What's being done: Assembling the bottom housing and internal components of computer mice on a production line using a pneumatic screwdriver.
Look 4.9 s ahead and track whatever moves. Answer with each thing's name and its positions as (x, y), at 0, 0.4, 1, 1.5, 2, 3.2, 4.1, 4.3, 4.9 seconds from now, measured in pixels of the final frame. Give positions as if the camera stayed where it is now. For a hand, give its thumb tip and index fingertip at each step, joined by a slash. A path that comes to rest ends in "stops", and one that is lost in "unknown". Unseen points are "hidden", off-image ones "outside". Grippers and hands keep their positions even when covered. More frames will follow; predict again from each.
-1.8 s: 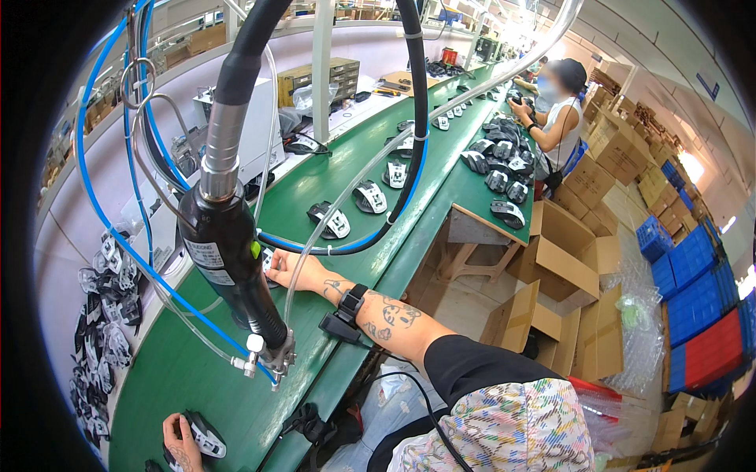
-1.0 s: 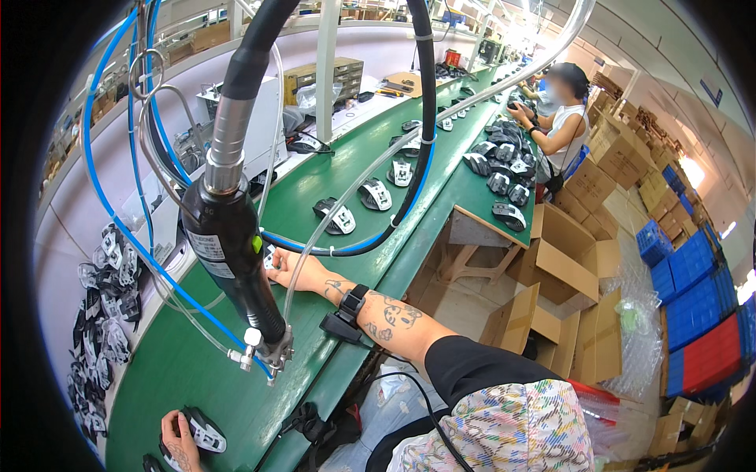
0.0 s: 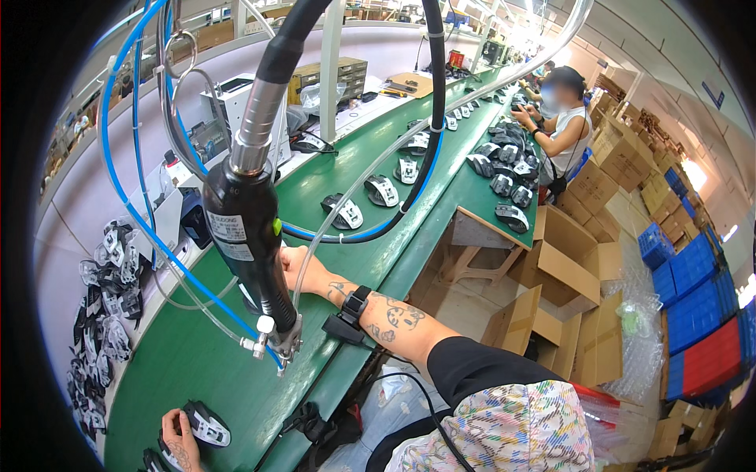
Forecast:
black and white mouse shell: (208, 425) (208, 425) (208, 425) (208, 425) (208, 425) (208, 425) (185, 454) (194, 463) outside
black and white mouse shell: (169, 447) (169, 447) (169, 447) (169, 447) (169, 447) (151, 461) (179, 456) (189, 465) outside
left hand: (179, 415)/(178, 413) (184, 415)/(181, 411) (187, 414)/(183, 411) (189, 414)/(185, 411) (190, 411)/(187, 408) (186, 434)/(161, 424) (216, 390)/(180, 375) (214, 386)/(177, 378) (173, 419)/(140, 411)
right hand: (269, 273)/(277, 270) (269, 279)/(273, 270) (269, 274)/(276, 269) (274, 268)/(281, 262) (273, 274)/(278, 260) (286, 255)/(290, 251) (292, 246)/(292, 239) (293, 237)/(288, 231) (290, 248)/(296, 245)

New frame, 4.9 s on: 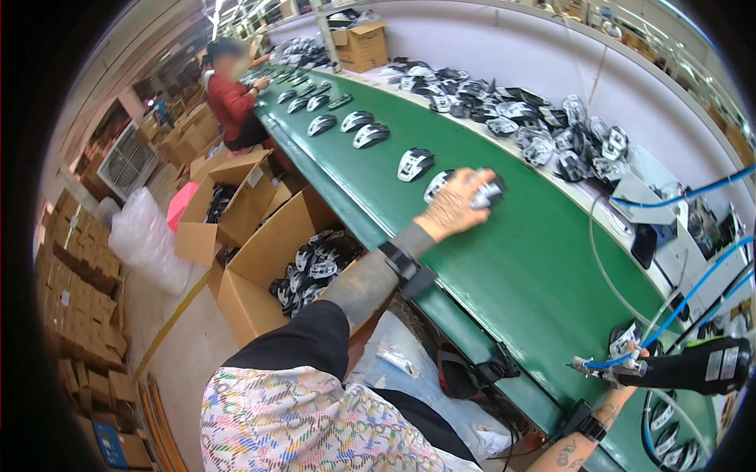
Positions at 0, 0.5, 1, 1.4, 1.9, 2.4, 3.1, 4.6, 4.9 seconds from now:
black and white mouse shell: (487, 196) (456, 175) (442, 136) (436, 144) (434, 149) (418, 150) (344, 122) hidden hidden
black and white mouse shell: (487, 189) (457, 170) (442, 132) (436, 140) (436, 143) (418, 144) (339, 114) hidden hidden
black and white mouse shell: (439, 185) (455, 186) (443, 145) (436, 153) (436, 159) (419, 159) (347, 131) hidden hidden
black and white mouse shell: (415, 164) (415, 164) (426, 163) (434, 163) (434, 169) (419, 170) (351, 141) hidden hidden
left hand: (486, 211)/(491, 173) (463, 204)/(455, 158) (453, 164)/(441, 123) (443, 175)/(438, 133) (437, 183)/(438, 138) (419, 185)/(420, 137) (358, 161)/(334, 115) (356, 182)/(349, 173) (521, 182)/(523, 172)
right hand: (630, 346)/(631, 351) (628, 339)/(629, 337) (630, 343)/(637, 338) (628, 351)/(638, 344) (625, 357)/(639, 345) (542, 338)/(554, 337) (635, 359)/(637, 362) (652, 362)/(651, 365) (639, 354)/(632, 358)

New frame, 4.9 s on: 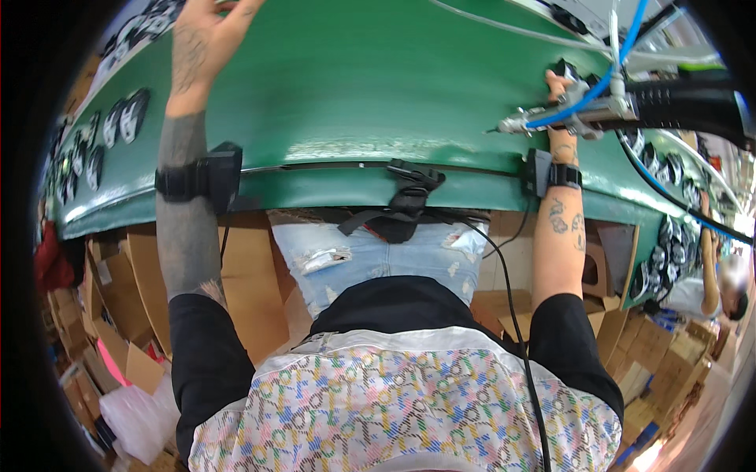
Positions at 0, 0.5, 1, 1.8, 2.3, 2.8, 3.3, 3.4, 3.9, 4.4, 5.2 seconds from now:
left hand: outside (327, 47)/(324, 27) (323, 54)/(324, 35) (325, 47)/(328, 30) (307, 31)/(307, 23) (304, 33)/(307, 19) (308, 32)/(312, 17) (307, 32)/(312, 16) (307, 30)/(312, 16) (376, 19)/(380, 4) (324, 31)/(331, 21)
right hand: (555, 79)/(549, 85) (532, 78)/(527, 81) (513, 74)/(515, 79) (507, 70)/(514, 76) (511, 73)/(519, 78) (510, 73)/(517, 77) (509, 69)/(514, 72) (511, 70)/(517, 74) (508, 69)/(515, 73) (558, 96)/(559, 96) (527, 73)/(534, 81)

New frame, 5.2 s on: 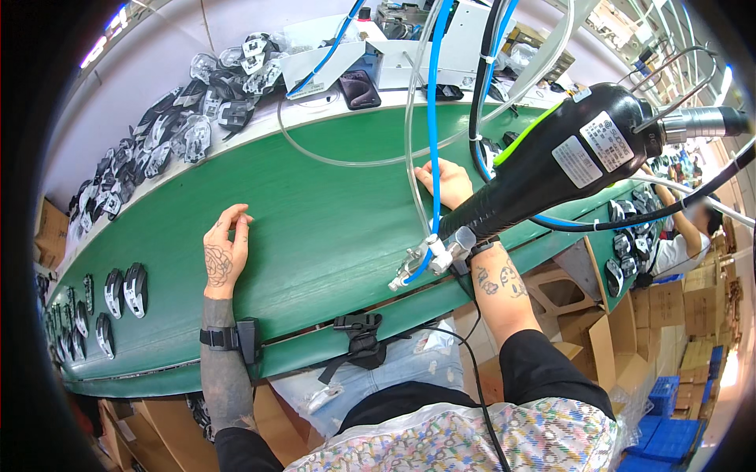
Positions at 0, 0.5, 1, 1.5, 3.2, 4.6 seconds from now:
black and white computer mouse: (136, 290) (136, 290) (136, 290) (136, 290) (136, 290) (187, 254)
left hand: (243, 218)/(244, 206) (244, 219)/(243, 204) (242, 222)/(244, 209) (243, 226)/(242, 215) (269, 214)/(272, 200) (231, 230)/(208, 209)
right hand: (420, 171)/(430, 173) (418, 173)/(429, 174) (419, 174)/(425, 174) (411, 172)/(420, 174) (434, 184)/(441, 176) (423, 171)/(430, 174)

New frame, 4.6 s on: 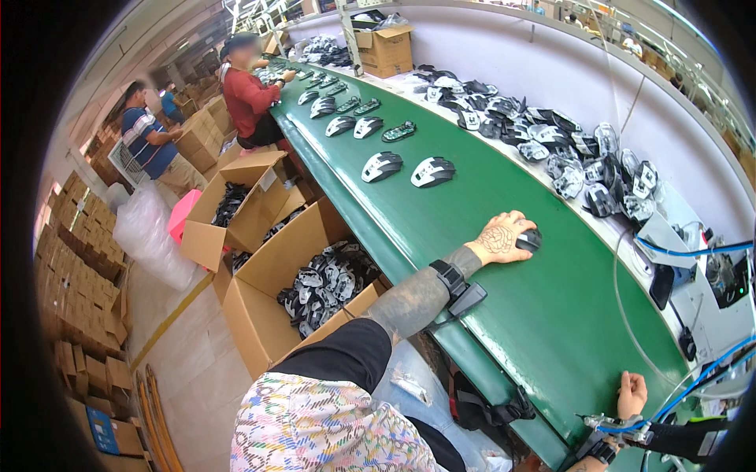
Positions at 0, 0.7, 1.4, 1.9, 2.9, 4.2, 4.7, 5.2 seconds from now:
black and white computer mouse: (527, 241) (528, 229) (527, 214) stops
left hand: (528, 255)/(533, 227) (542, 247)/(539, 220) (544, 234)/(526, 207) (541, 230)/(522, 205) (540, 231)/(519, 214) (543, 229)/(526, 203) (540, 232)/(522, 210) (540, 228)/(523, 202)

